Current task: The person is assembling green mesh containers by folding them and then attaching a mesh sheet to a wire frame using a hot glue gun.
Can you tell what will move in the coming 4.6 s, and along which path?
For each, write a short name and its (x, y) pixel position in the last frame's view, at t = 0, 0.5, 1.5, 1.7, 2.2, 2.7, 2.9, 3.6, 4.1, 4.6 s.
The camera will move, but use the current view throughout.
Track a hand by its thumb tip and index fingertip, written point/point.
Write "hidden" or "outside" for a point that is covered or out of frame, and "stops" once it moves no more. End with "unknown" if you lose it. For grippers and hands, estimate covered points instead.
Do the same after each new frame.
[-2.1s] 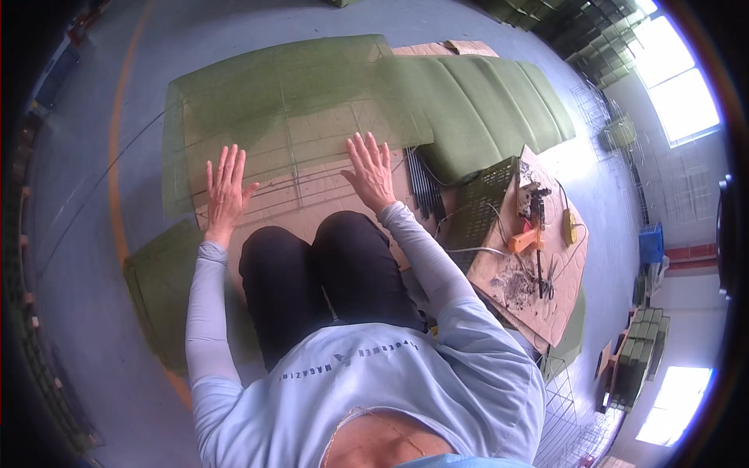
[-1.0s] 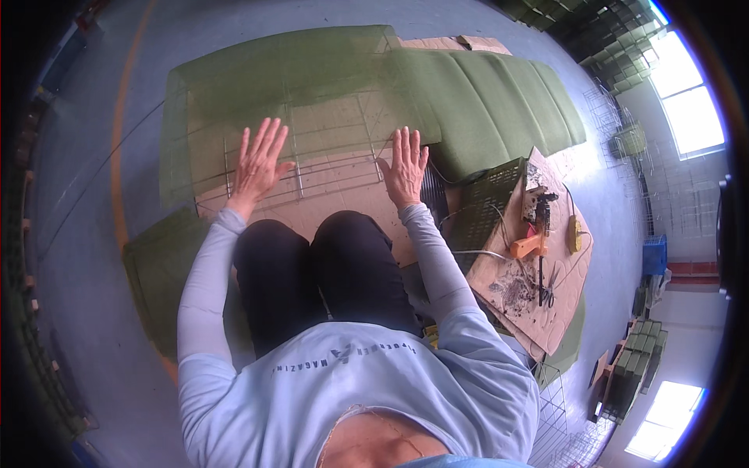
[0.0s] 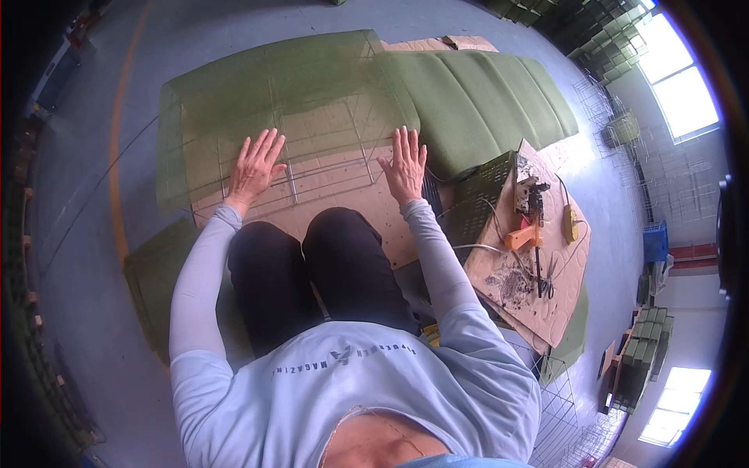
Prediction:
orange hot glue gun: (531, 227) (531, 227) (531, 227) (531, 227) (531, 226) (563, 253) (541, 226) (421, 144) (386, 141) (390, 163)
left hand: (286, 166)/(283, 135) (306, 166)/(303, 130) (297, 162)/(302, 136) (293, 160)/(302, 136) (300, 160)/(305, 138) (301, 162)/(304, 134) (292, 154)/(304, 133) (297, 145)/(312, 125) (294, 153)/(304, 127) (249, 170)/(263, 149)
right hand: (378, 159)/(398, 131) (378, 163)/(399, 135) (414, 137)/(411, 141) (432, 148)/(431, 148) (514, 229)/(518, 238) (553, 248)/(551, 232) (523, 215)/(524, 197) (401, 151)/(403, 131) (371, 149)/(373, 123) (376, 172)/(377, 146)

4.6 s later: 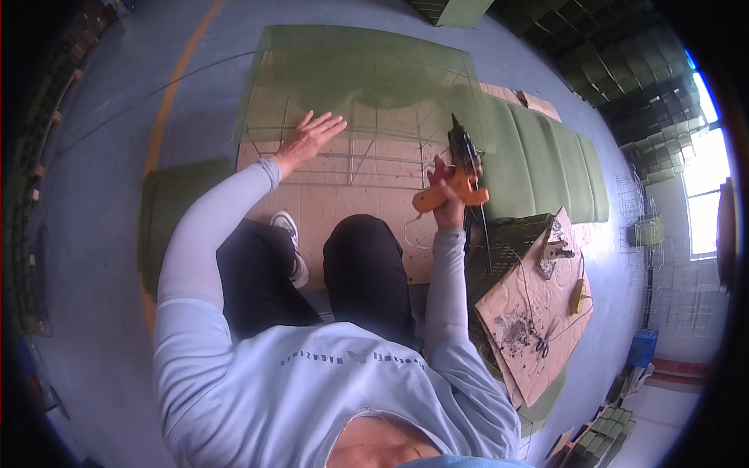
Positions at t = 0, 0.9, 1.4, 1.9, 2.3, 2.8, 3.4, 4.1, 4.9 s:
orange hot glue gun: (462, 178) (403, 180) (404, 178) (407, 178) (412, 179) (418, 181) (413, 180) (416, 181) (428, 186)
left hand: (322, 135)/(344, 122) (333, 120)/(342, 112) stops
right hand: (439, 184)/(447, 162) (392, 198)/(391, 187) (391, 195)/(391, 187) (393, 194)/(393, 189) (397, 196)/(398, 187) (402, 193)/(403, 189) (396, 196)/(398, 190) (399, 195)/(402, 189) (408, 197)/(412, 195)

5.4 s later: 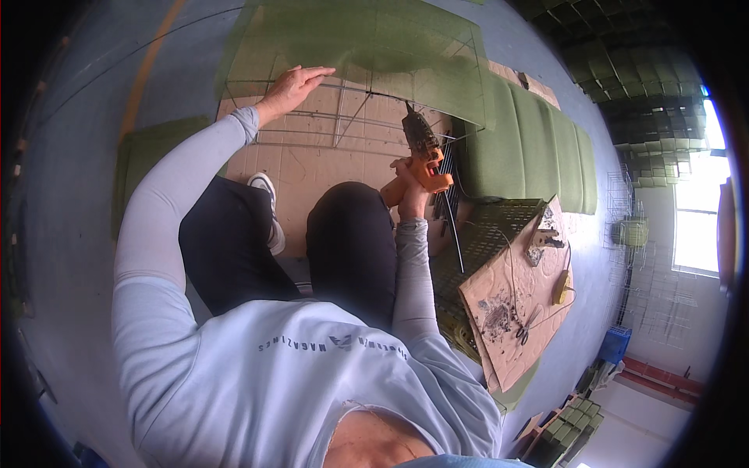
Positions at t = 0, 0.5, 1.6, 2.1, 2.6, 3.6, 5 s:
orange hot glue gun: (424, 157) (422, 156) (442, 167) (433, 160) (416, 154) (437, 163) (451, 169)
right hand: (398, 168)/(403, 165) (398, 167)/(402, 165) (414, 167)/(421, 165) (407, 167)/(413, 163) (394, 166)/(398, 161) (412, 169)/(417, 168) (425, 170)/(432, 168)

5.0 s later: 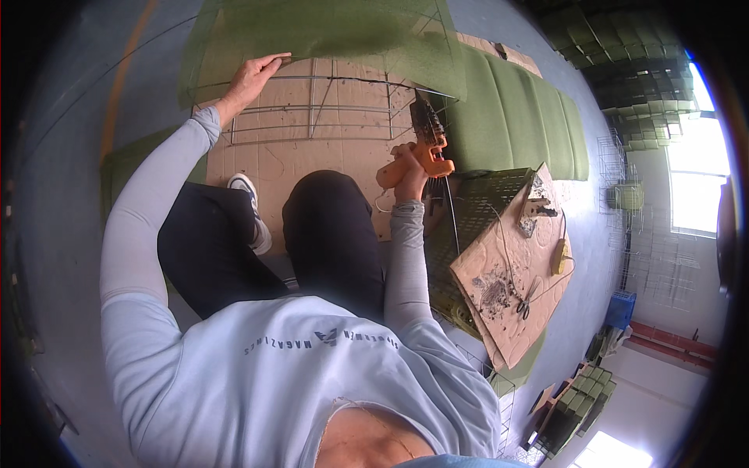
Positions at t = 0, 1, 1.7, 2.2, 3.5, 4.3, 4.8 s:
green mesh sheet: (324, 26) (325, 27) (323, 23) (326, 28) (339, 12) stops
orange hot glue gun: (428, 145) (433, 147) (439, 149) (441, 148) (445, 148) (456, 149) (462, 151)
left hand: (279, 61)/(289, 56) (279, 60)/(290, 54) (273, 48)/(276, 44) (295, 70)/(309, 55) (343, 40)/(335, 40) unknown
right hand: (401, 149)/(408, 146) (408, 149)/(414, 147) (416, 148)/(421, 146) (419, 148)/(425, 147) (422, 148)/(425, 150) (434, 148)/(439, 148) (443, 148)/(447, 149)

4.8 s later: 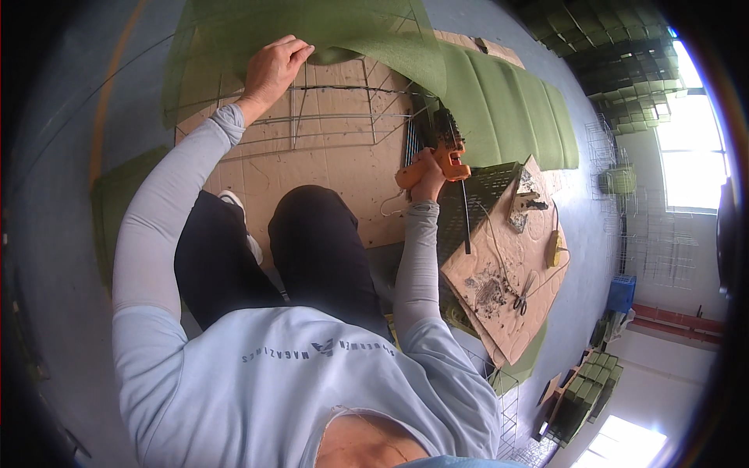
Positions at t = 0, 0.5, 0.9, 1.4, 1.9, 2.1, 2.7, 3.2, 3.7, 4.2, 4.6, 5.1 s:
orange hot glue gun: (445, 151) (442, 149) (440, 149) (430, 148) (403, 142) (389, 139) (356, 135) (346, 132) (347, 133) (345, 132) (335, 133) (333, 133)
right hand: (425, 150)/(429, 150) (420, 149)/(426, 148) (418, 149)/(424, 148) (408, 151)/(414, 148) (380, 152)/(387, 148) (366, 153)/(372, 149) (338, 156)/(342, 152) (329, 155)/(332, 150) (326, 154)/(331, 150) (325, 154)/(330, 150) (318, 154)/(322, 152) (316, 154)/(320, 151)

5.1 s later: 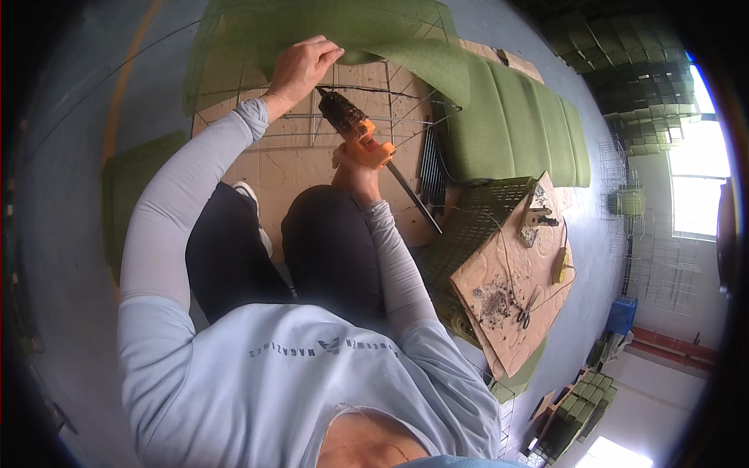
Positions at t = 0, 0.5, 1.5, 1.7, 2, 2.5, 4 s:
green mesh sheet: (329, 23) (330, 23) (332, 23) (333, 23) (337, 28) (364, 33) (352, 33)
orange hot glue gun: (356, 133) (353, 134) (384, 141) (380, 141) (408, 162) (530, 263) (532, 248)
left hand: (340, 51)/(334, 52) (340, 51)/(334, 52) (340, 54)/(332, 53) (340, 54)/(332, 53) (339, 56)/(333, 57) (330, 63)/(326, 61) (326, 79)/(326, 73)
right hand: (337, 153)/(341, 151) (335, 154)/(339, 152) (362, 159)/(366, 157) (356, 157)/(362, 153) (384, 177)/(383, 171) (531, 253)/(525, 243) (467, 104)/(465, 108)

